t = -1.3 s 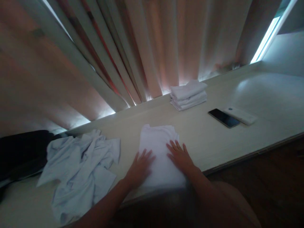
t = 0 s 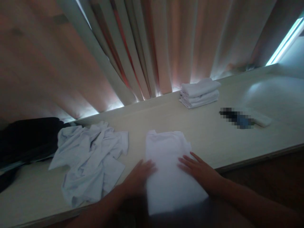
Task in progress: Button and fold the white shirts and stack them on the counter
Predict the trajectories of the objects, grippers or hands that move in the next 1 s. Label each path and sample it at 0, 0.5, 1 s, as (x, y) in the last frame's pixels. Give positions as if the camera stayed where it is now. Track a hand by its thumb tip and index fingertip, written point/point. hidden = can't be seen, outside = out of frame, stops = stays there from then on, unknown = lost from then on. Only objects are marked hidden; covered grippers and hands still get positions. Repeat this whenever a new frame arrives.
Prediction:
folded white shirt: (171, 172) (168, 144) (166, 143)
left hand: (150, 187)/(156, 169) (146, 142)/(150, 148) (151, 141)/(149, 139)
right hand: (191, 174)/(178, 167) (181, 142)/(180, 141) (178, 139)/(178, 129)

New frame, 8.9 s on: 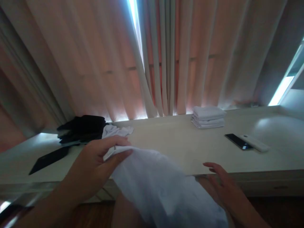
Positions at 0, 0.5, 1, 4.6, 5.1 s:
white collared button-up shirt: (159, 187) (139, 184) (148, 179) (174, 165) (165, 177)
left hand: (130, 150)/(130, 150) (119, 147)/(113, 154) (102, 137)/(97, 145) (129, 182)/(130, 182) (132, 160)/(131, 163)
right hand: (203, 174)/(200, 165) (154, 173)/(153, 162) (174, 151)/(176, 157) unknown

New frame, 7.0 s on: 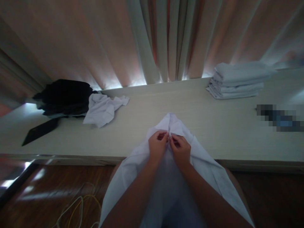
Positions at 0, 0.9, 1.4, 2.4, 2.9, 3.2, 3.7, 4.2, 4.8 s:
white collared button-up shirt: (171, 174) (172, 183) (170, 183) (169, 187) (170, 189) stops
left hand: (167, 133)/(167, 133) (169, 139)/(170, 137) (169, 137)/(169, 138) (168, 138)/(168, 141) (168, 139)/(167, 138) (169, 140)/(168, 139) (169, 140)/(169, 141) stops
right hand: (171, 139)/(169, 135) (173, 138)/(170, 135) (170, 139)/(168, 137) (170, 140)/(169, 138) (170, 140)/(169, 138) (170, 141)/(169, 139) (170, 141)/(170, 140) stops

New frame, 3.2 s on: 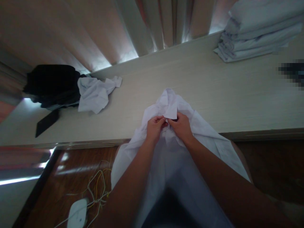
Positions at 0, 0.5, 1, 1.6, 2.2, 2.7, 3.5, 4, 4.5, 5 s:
white collared button-up shirt: (171, 161) (170, 162) (171, 162) (170, 163) (170, 162) (171, 162) (170, 162) (172, 155) (172, 152) (170, 151)
left hand: (167, 118)/(166, 117) (167, 118)/(168, 119) (166, 118)/(167, 121) (168, 119)/(168, 120) (168, 119)/(166, 119) (167, 118)/(166, 120) (164, 116)/(166, 119) (165, 124)/(164, 110) (161, 129)/(161, 119) (154, 127)/(156, 124)
right hand: (168, 119)/(168, 117) (169, 119)/(169, 118) (167, 120)/(168, 119) (168, 120)/(169, 120) (168, 119)/(166, 118) (168, 119)/(167, 120) (165, 119)/(166, 114) (168, 120)/(171, 116) (176, 123)/(177, 118) (180, 117)/(176, 114)

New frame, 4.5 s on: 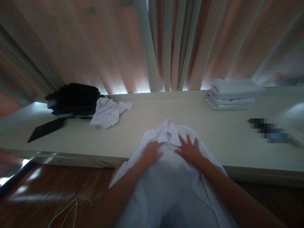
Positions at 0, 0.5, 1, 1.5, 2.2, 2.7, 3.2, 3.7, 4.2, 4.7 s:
white collared button-up shirt: (170, 179) (169, 177) (172, 175) (171, 176) (172, 176) (170, 177) (171, 178) (172, 180) (172, 193) (174, 198)
left hand: (162, 153)/(163, 144) (157, 150)/(159, 148) (169, 147)/(170, 143) (172, 145)/(170, 145) (165, 137)/(163, 133) (157, 157)/(157, 157) (158, 153)/(159, 155) (164, 157)/(164, 156) (170, 162)/(169, 160) (174, 167)/(174, 165)
right hand: (176, 150)/(176, 146) (180, 145)/(177, 141) (175, 144)/(172, 143) (171, 142)/(169, 141) (178, 134)/(177, 130) (185, 162)/(184, 159) (183, 157)/(183, 158) (185, 155)/(183, 157) (179, 160)/(175, 164) (176, 164)/(174, 165)

